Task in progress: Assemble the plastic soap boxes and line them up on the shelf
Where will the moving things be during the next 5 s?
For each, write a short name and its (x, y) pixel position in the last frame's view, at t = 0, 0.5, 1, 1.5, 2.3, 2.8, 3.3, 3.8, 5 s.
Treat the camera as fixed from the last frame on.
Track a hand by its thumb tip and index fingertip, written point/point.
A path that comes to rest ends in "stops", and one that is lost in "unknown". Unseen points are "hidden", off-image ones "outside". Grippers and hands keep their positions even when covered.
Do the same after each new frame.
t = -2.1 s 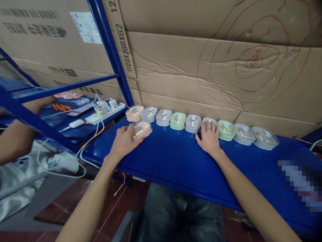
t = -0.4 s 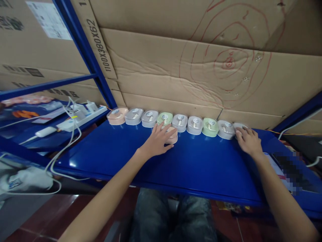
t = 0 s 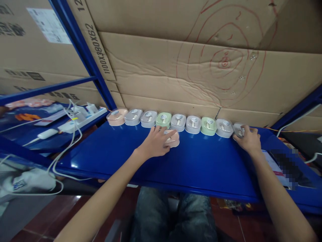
peach soap box: (172, 138) (176, 141) (178, 141) (186, 138) (214, 131) (210, 125) stops
green soap box: (208, 126) (208, 126) (208, 129) (212, 148) (228, 164) (226, 161) (213, 150) (209, 144) (151, 139)
grey soap box body: (240, 130) (246, 136) (246, 136) (246, 136) (246, 136) (246, 136) (246, 136) (235, 132) (231, 132)
grey soap box body: (224, 128) (224, 128) (226, 129) (232, 146) (252, 166) (249, 162) (231, 148) (221, 146) (221, 146)
clear soap box lid: (240, 128) (243, 131) (246, 134) (246, 134) (246, 134) (246, 134) (246, 134) (235, 129) (232, 129)
clear soap box lid: (225, 126) (225, 126) (226, 127) (232, 144) (253, 164) (250, 160) (232, 146) (221, 143) (221, 143)
left hand: (168, 146)/(176, 132) (173, 150)/(180, 134) (173, 151)/(180, 133) (191, 148)/(186, 131) (220, 141)/(212, 128) (221, 130)/(216, 120) (209, 129)/(211, 119) (215, 160)/(221, 149) (155, 149)/(159, 138)
right hand: (234, 133)/(241, 128) (224, 133)/(236, 122) (210, 139)/(211, 126) (215, 164)/(214, 147) (231, 183)/(231, 165) (226, 180)/(227, 162) (214, 166)/(217, 146) (233, 132)/(234, 127) (233, 138)/(236, 124)

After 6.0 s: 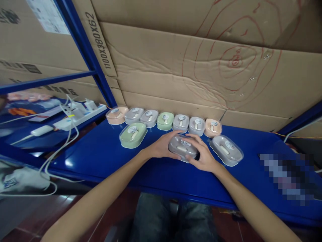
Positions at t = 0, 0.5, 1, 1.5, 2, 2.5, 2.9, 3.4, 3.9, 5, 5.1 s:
grey soap box body: (182, 148) (170, 137) (171, 131) (183, 144) (182, 143) (193, 141) (174, 157) (175, 156) (177, 156) (178, 141) (178, 140)
clear soap box lid: (183, 145) (198, 136) (185, 144) (185, 144) (185, 143) (184, 142) (184, 142) (184, 142) (184, 142) hidden hidden
cream soap box tray: hidden (170, 137) (171, 138) (183, 146) (181, 149) (155, 115) (163, 120) (169, 124) (165, 123) (179, 140) (178, 139)
left hand: (182, 158)/(184, 132) (170, 143)/(170, 126) (168, 129)/(167, 120) (181, 149)/(182, 129) (180, 147)/(181, 131) (151, 112)/(150, 114) (161, 119)/(159, 114) (165, 128)/(164, 119) (161, 122)/(161, 115) (176, 139)/(178, 131) (174, 137)/(176, 130)
right hand: (186, 157)/(182, 140) (199, 139)/(197, 131) (187, 149)/(185, 136) (183, 152)/(182, 137) (185, 149)/(180, 142) (195, 148)/(196, 133) (175, 170)/(171, 153) (175, 170)/(173, 147) (179, 171)/(178, 146) (176, 159)/(181, 135) (178, 157)/(185, 132)

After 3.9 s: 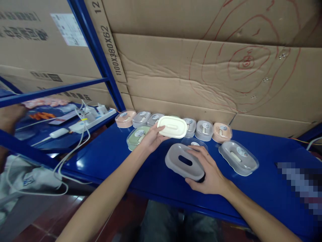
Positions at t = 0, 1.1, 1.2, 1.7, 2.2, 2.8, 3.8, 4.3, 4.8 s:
grey soap box body: (185, 162) (186, 146) (185, 145) (172, 130) (173, 131) (189, 147) (203, 134) (226, 136) (240, 136)
clear soap box lid: (196, 145) hidden hidden (193, 148) (206, 141) (190, 145) (203, 133) (226, 133) (240, 133)
cream soap box tray: (172, 126) (186, 145) (186, 144) (172, 132) (173, 132) hidden hidden hidden hidden
left hand: (168, 126)/(168, 119) (183, 143)/(185, 135) (181, 141)/(183, 134) (169, 128)/(169, 123) (162, 121)/(169, 123) (182, 133)/(188, 137) (177, 134)/(186, 130) (177, 131)/(183, 132) (179, 132)/(183, 134)
right hand: (186, 179)/(186, 152) (184, 164)/(188, 139) (185, 162)/(192, 136) (192, 158)/(192, 146) (203, 148)/(207, 133) (188, 157)/(189, 138) (214, 136)/(213, 134) unknown

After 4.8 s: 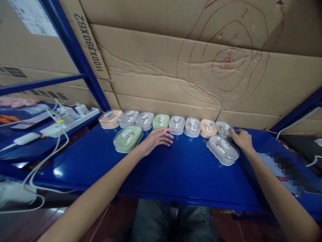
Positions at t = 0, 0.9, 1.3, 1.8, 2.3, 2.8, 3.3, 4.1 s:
grey soap box body: (222, 151) (215, 152) (186, 132) (179, 138) (160, 125) (178, 132) (199, 125) (181, 133)
clear soap box lid: (223, 148) (216, 149) (188, 131) (185, 134) (189, 144) (190, 146) (190, 146) hidden
cream soap box tray: hidden hidden hidden hidden (160, 124) (175, 134) (172, 131) (177, 137)
left hand: (168, 129)/(172, 131) (170, 131)/(172, 134) (182, 132)/(186, 124) (177, 135)/(179, 127) (151, 112)/(160, 115) (174, 128)/(174, 124) (166, 119)/(175, 121) (176, 131)/(179, 124)
right hand: (230, 129)/(232, 133) (213, 159)/(218, 142) (182, 143)/(190, 122) (181, 142)/(185, 127) (189, 154)/(185, 138) (186, 140)/(188, 122) (209, 123)/(198, 119) (182, 142)/(181, 130)

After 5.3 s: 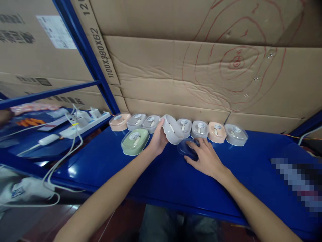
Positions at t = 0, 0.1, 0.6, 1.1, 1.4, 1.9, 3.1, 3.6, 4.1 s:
grey soap box body: (172, 129) (171, 129) (168, 130) (184, 139) (187, 141) (186, 142) (240, 124) (246, 131) (251, 137)
clear soap box lid: (189, 149) (189, 149) (194, 142) (197, 137) (193, 138) (188, 140) (240, 122) (247, 129) (252, 134)
left hand: (165, 118)/(173, 120) (164, 118)/(173, 120) (157, 118)/(167, 119) (181, 131)/(184, 127) (183, 135)/(186, 131) (183, 135)/(186, 134) (175, 123)/(179, 126) (178, 128)/(180, 131) (178, 127)/(180, 132)
right hand: (186, 156)/(186, 143) (187, 156)/(186, 142) (191, 142)/(192, 139) (198, 139)/(197, 127) (191, 145)/(193, 128) (187, 148)/(192, 129) (247, 122)/(249, 122) unknown

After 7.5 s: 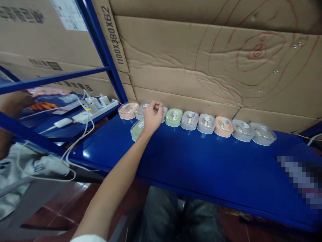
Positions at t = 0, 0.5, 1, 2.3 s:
green soap box: (137, 131) (137, 131) (137, 131) (196, 129)
left hand: (162, 105)/(164, 107) (162, 105)/(164, 107) (155, 105)/(153, 105) (189, 113)/(199, 118)

